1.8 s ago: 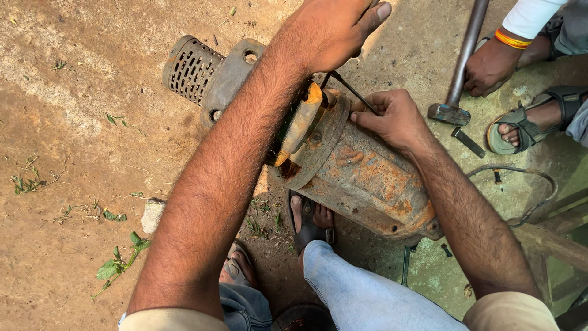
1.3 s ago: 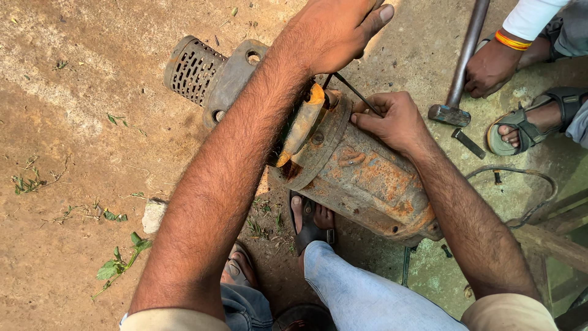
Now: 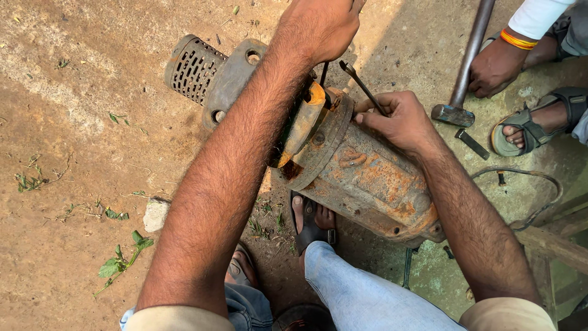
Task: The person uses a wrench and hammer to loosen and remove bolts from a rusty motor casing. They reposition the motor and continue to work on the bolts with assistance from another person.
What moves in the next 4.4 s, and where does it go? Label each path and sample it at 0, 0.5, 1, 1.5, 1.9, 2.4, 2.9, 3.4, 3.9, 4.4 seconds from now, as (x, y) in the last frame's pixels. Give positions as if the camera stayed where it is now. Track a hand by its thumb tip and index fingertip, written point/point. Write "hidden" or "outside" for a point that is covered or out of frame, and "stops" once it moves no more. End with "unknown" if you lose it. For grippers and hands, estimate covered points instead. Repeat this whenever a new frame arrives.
dark open-end wrench: (367, 92) (359, 96) (373, 81) (370, 89) (432, 117) (460, 116) outside outside outside outside
offset ring spanner: (325, 68) (328, 69) (328, 70) (329, 72) (334, 69) (336, 38) outside outside outside outside
small dark bolt: hidden hidden hidden hidden (406, 138) (428, 129) (543, 326) outside outside outside
left hand: (355, 3)/outside (358, 6)/(356, 3) (365, 8)/(361, 0) (362, 6)/outside (359, 13)/(360, 11) outside outside outside outside outside
right hand: (359, 122)/(359, 115) (360, 123)/(364, 116) (358, 127)/(362, 117) (358, 123)/(364, 119) (409, 147)/(414, 144) (433, 146)/(436, 138) outside/(557, 330) outside outside outside

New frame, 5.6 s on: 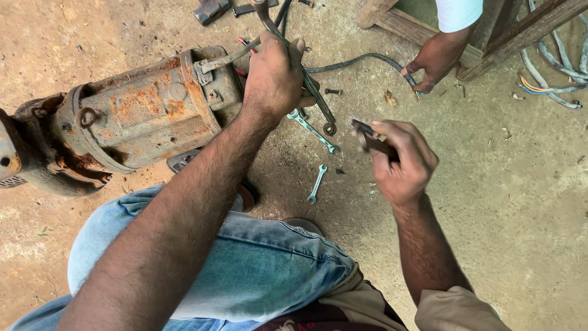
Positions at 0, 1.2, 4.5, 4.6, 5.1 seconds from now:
rusty pump motor: (96, 124) (96, 124) hidden (93, 33) (111, 56)
dark open-end wrench: (379, 147) (369, 133) hidden hidden hidden
offset ring spanner: (296, 63) (300, 71) (354, 127) stops
left hand: (302, 41)/(286, 52) (307, 59)/(299, 61) unknown
right hand: (372, 133)/(377, 122) (352, 141)/(351, 136) outside outside outside

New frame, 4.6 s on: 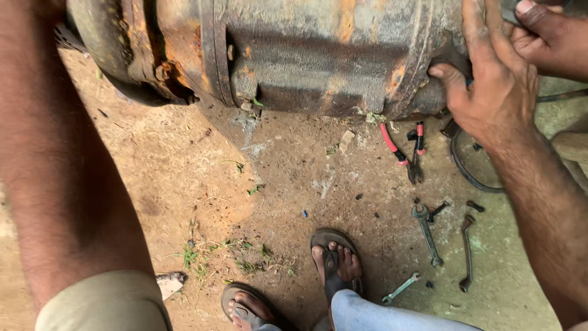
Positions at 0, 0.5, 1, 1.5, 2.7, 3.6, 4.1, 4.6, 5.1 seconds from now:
rusty pump motor: (253, 51) (258, 89) (256, 91) (289, 76) (278, 130) (229, 126) (243, 133) stops
left hand: outside (77, 96)/(93, 111) (66, 105)/(77, 103) (75, 110)/(66, 103) (78, 90)/(85, 77) (143, 133)/(140, 116) (114, 265)/(82, 226) outside outside
right hand: (428, 68)/(474, 4) (442, 65)/outside (474, 48)/(454, 46) outside (442, 98)/(436, 86) (448, 234)/(460, 226) (542, 315)/(531, 300) outside outside

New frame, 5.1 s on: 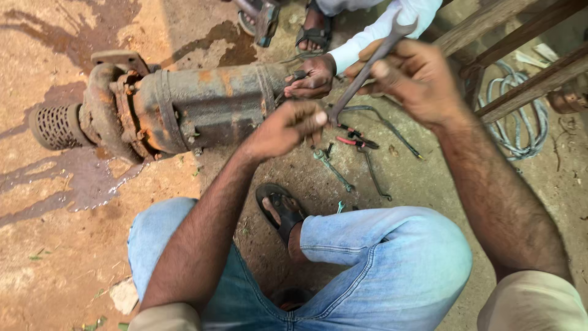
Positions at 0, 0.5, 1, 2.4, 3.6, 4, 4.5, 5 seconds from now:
dark open-end wrench: (366, 72) (321, 97) (328, 126) (305, 101) (305, 98) (297, 97) (293, 97) (294, 102)
left hand: (323, 119)/(326, 126) (292, 83)/(283, 84) (140, 42)/(135, 38) (125, 90)/(91, 71) (123, 89)/(82, 70) (122, 90)/(83, 73) (122, 90)/(79, 70) (124, 86)/(79, 67)
right hand: (376, 66)/(364, 55) (348, 115)/(330, 95) (330, 128)/(333, 120) (322, 107)/(320, 109) (323, 93)/(319, 103) (310, 93)/(308, 101) (305, 89)/(302, 98) (309, 97)/(306, 104)

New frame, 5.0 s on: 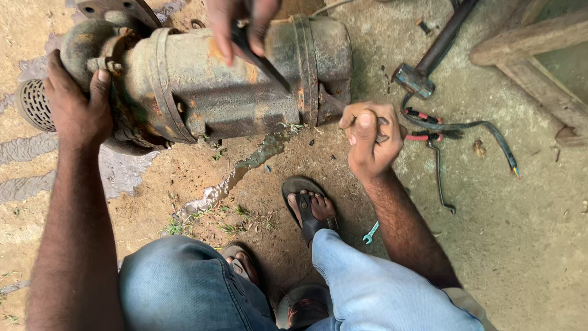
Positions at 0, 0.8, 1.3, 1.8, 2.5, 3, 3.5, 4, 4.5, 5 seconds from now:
dark open-end wrench: (344, 110) (338, 110) (345, 120) (351, 118) (357, 109) (354, 116) (354, 121) (355, 120) (346, 128) (350, 126)
metal-handled hammer: (432, 57) (432, 57) (432, 57) (430, 60) outside outside outside (507, 145) (406, 179) (456, 174)
left hand: (109, 62)/(46, 34) (189, 91)/(178, 58) (347, 138)/(350, 105) (350, 135)/(352, 108) (360, 124)/(360, 99) (353, 123)/(354, 100) (351, 125)/(350, 103) (347, 125)/(357, 107) (345, 127)/(352, 107) (340, 134)/(350, 107)
right hand: (369, 109)/(363, 114) (341, 118)/(334, 122) (441, 73)/(431, 48) (424, 75)/(430, 65) (551, 110)/(580, 99) outside outside (507, 169)/(520, 125) (438, 197)/(441, 171) (448, 187)/(459, 167)

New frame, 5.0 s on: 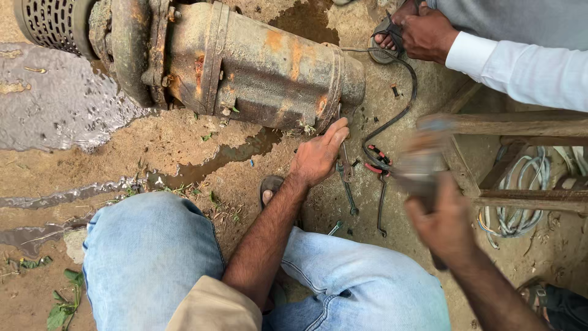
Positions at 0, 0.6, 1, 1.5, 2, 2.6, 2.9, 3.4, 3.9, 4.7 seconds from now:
dark open-end wrench: (344, 145) (331, 149) (327, 146) (325, 147) (326, 148) (329, 143) (328, 141) (335, 131) (333, 131) (386, 155)
metal-handled hammer: (425, 193) (358, 208) (345, 207) (338, 202) (349, 230) (324, 216) stops
left hand: (328, 151)/(344, 131) (313, 155)/(338, 136) (306, 156)/(334, 132) (298, 152)/(332, 129) (312, 106)/(339, 91) (232, 48)/(264, 37) (222, 45)/(248, 37) (277, 47)/(286, 33) (233, 35)/(248, 16) (233, 38)/(247, 30)
right hand: (411, 204)/(419, 192) (359, 221)/(364, 202) (346, 218)/(352, 204) (331, 208)/(340, 198) (477, 46)/(490, 32) (311, 153)/(311, 143) (316, 146)/(315, 145) (323, 148)/(322, 143) (323, 146)/(324, 138) (389, 168)/(389, 154)

